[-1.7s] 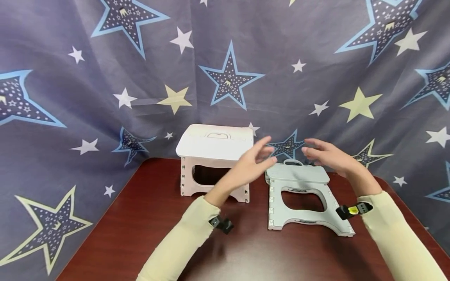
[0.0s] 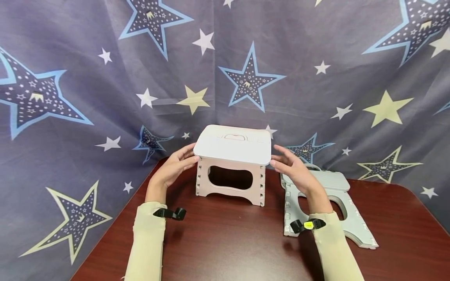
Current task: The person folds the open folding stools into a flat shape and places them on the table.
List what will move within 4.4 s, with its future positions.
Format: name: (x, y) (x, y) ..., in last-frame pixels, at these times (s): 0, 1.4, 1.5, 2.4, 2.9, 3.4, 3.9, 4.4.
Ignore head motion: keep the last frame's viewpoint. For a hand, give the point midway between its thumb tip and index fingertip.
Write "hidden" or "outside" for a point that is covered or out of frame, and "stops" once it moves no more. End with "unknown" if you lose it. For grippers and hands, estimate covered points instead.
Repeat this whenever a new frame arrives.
left hand: (192, 150) (196, 163) (197, 163) stops
right hand: (267, 153) (260, 167) (259, 168) stops

